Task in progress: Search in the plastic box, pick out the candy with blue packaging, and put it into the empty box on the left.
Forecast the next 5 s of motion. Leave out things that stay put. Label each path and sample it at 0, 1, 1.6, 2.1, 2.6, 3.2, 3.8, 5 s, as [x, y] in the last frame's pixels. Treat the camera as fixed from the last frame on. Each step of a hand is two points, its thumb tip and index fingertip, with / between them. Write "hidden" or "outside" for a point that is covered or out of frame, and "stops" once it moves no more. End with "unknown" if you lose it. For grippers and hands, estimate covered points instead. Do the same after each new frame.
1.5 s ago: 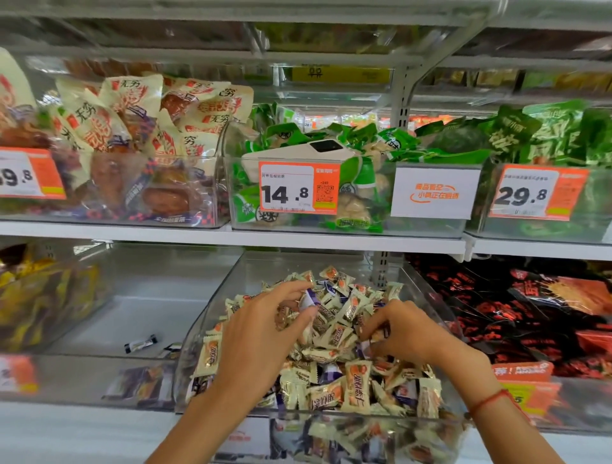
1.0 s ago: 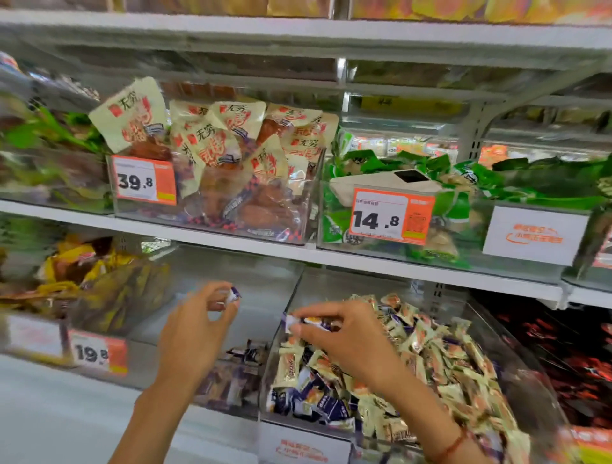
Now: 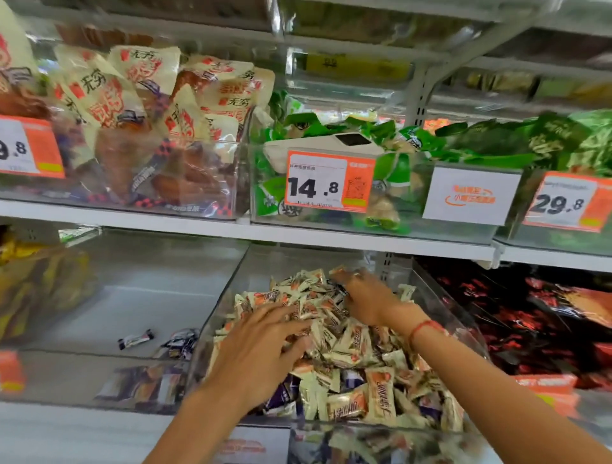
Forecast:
blue-wrapped candy: hidden [341, 332] [381, 317] [398, 288] [334, 287] [235, 287] hidden hidden
blue-wrapped candy: hidden hidden hidden hidden [284, 341] [156, 268] hidden hidden
left hand: [312, 334]/[317, 308] [360, 352]/[343, 316] [351, 292]/[352, 279] [342, 308]/[344, 301] [288, 353]/[297, 334] [158, 267]/[166, 253] [252, 284]/[269, 268] [338, 329]/[342, 302]
right hand: [351, 297]/[332, 272] [354, 332]/[345, 322] [380, 331]/[383, 317] [394, 295]/[390, 276] [355, 311]/[336, 293] [229, 292]/[208, 276] [337, 346]/[320, 315] [342, 332]/[337, 321]

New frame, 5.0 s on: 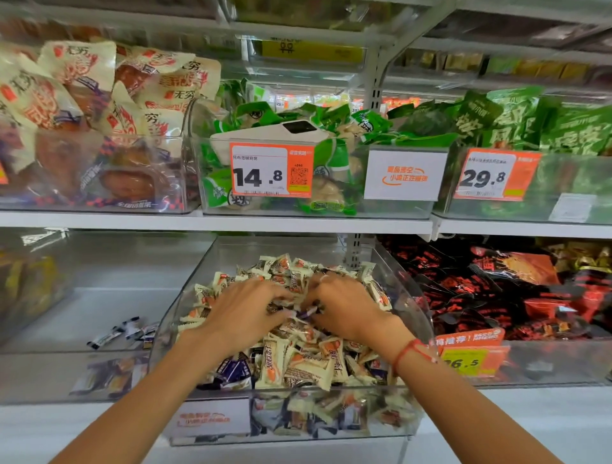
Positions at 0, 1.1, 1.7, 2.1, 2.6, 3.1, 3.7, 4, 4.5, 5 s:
blue-wrapped candy: hidden hidden hidden [277, 319] [106, 294] hidden hidden hidden hidden hidden
blue-wrapped candy: hidden hidden hidden [311, 311] [160, 284] hidden hidden hidden hidden hidden
blue-wrapped candy: hidden hidden hidden hidden hidden hidden hidden [306, 304] [218, 296] [231, 301]
left hand: [296, 308]/[301, 284] [292, 325]/[303, 309] [299, 322]/[283, 311] [289, 325]/[287, 310] [109, 293]/[110, 285] [152, 292]/[161, 270] [267, 311]/[276, 296] [268, 313]/[274, 286] [228, 305]/[222, 288] [239, 307]/[235, 285]
right hand: [304, 312]/[300, 301] [338, 301]/[308, 294] [314, 316]/[306, 304] [310, 319]/[315, 312] [150, 291]/[147, 277] [233, 324]/[210, 309] [317, 329]/[313, 318] [304, 296]/[305, 297] [273, 383]/[248, 350] [292, 289]/[295, 271]

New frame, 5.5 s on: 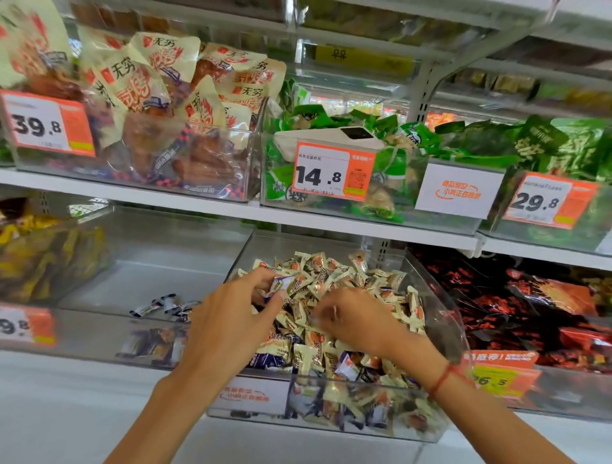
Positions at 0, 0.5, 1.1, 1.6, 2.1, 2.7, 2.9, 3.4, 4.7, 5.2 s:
blue-wrapped candy: [281, 284] [285, 301] [294, 311] [301, 319] [239, 264] hidden hidden hidden hidden hidden
left hand: [287, 288]/[283, 274] [295, 305]/[288, 282] [358, 347]/[360, 333] [311, 324]/[308, 308] [251, 265]/[251, 254] [171, 300]/[177, 271] [215, 270]/[228, 248] [272, 302]/[290, 282] [279, 322]/[282, 295] [286, 307]/[284, 306]
right hand: [312, 317]/[311, 317] [305, 337]/[310, 335] [365, 337]/[361, 338] [344, 338]/[343, 316] [310, 282]/[306, 281] [191, 287]/[180, 284] [274, 285]/[260, 281] [318, 318]/[306, 303] [331, 292]/[324, 272] [320, 318]/[312, 293]

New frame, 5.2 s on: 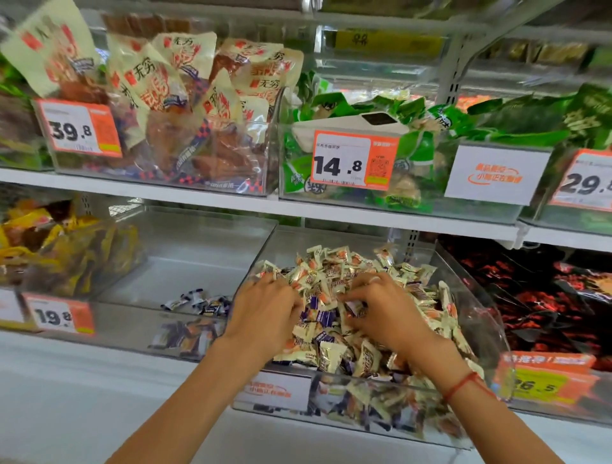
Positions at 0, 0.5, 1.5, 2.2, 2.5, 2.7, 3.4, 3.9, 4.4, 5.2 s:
blue-wrapped candy: hidden [314, 309] [300, 307] [237, 275] [226, 272] [190, 269] hidden hidden hidden hidden
blue-wrapped candy: hidden [367, 276] [363, 294] [344, 279] [335, 272] [259, 252] hidden hidden hidden hidden
left hand: [306, 303]/[305, 302] [322, 312]/[321, 293] [309, 308]/[316, 289] [242, 273]/[246, 259] [227, 271]/[233, 262] [189, 271]/[199, 264] [248, 301]/[250, 268] [244, 305]/[252, 270] [250, 300]/[258, 273] [288, 289]/[290, 267]
right hand: [343, 315]/[334, 288] [357, 274]/[356, 277] [331, 298]/[329, 290] [301, 317]/[290, 303] [307, 272]/[303, 271] [231, 250]/[227, 250] [266, 303]/[254, 280] [325, 269]/[313, 258] [297, 293]/[297, 290] [328, 280]/[332, 288]

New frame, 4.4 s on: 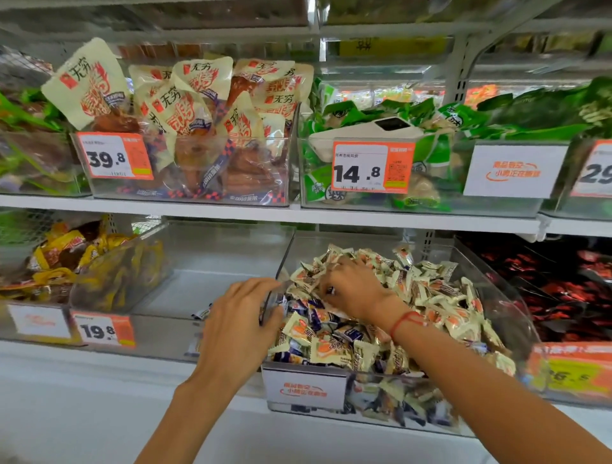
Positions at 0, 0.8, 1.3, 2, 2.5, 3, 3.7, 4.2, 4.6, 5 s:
blue-wrapped candy: hidden [312, 289] [259, 280] hidden hidden hidden hidden hidden hidden hidden
blue-wrapped candy: hidden hidden hidden hidden hidden hidden [318, 275] [334, 308] [260, 254] [218, 304]
blue-wrapped candy: hidden hidden hidden hidden hidden hidden [357, 297] [375, 272] [303, 262] hidden
left hand: [281, 305]/[286, 279] [317, 293]/[317, 271] [266, 288]/[261, 273] [228, 302]/[228, 271] [278, 297]/[289, 277] [307, 287]/[327, 270] [328, 281]/[323, 264] [343, 311]/[339, 299] [272, 256]/[270, 252] [230, 304]/[229, 282]
right hand: [322, 296]/[322, 293] [354, 282]/[357, 289] [345, 320]/[322, 314] [259, 275]/[244, 269] [293, 308]/[276, 292] [355, 295]/[350, 295] [374, 305]/[358, 285] [378, 284]/[375, 263] [307, 277]/[302, 255] [248, 285]/[241, 272]

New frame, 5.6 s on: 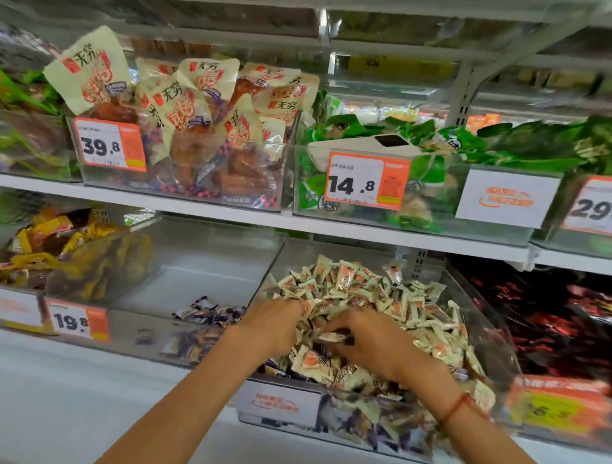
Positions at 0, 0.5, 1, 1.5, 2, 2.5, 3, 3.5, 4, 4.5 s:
blue-wrapped candy: hidden hidden hidden [273, 286] [249, 282] hidden hidden hidden hidden hidden
left hand: [285, 321]/[303, 309] [319, 292]/[320, 276] [329, 347]/[325, 338] [268, 289]/[272, 272] [243, 282]/[244, 271] [214, 289]/[222, 277] [262, 307]/[267, 270] [286, 334]/[291, 322] [277, 340]/[281, 324] [319, 280]/[322, 268]
right hand: [322, 344]/[312, 325] [384, 302]/[367, 283] [343, 350]/[334, 332] [321, 341]/[335, 337] [317, 314]/[319, 311] [247, 266]/[248, 258] [288, 309]/[280, 286] [341, 292]/[326, 271] [290, 328]/[279, 317] [346, 327]/[340, 315]

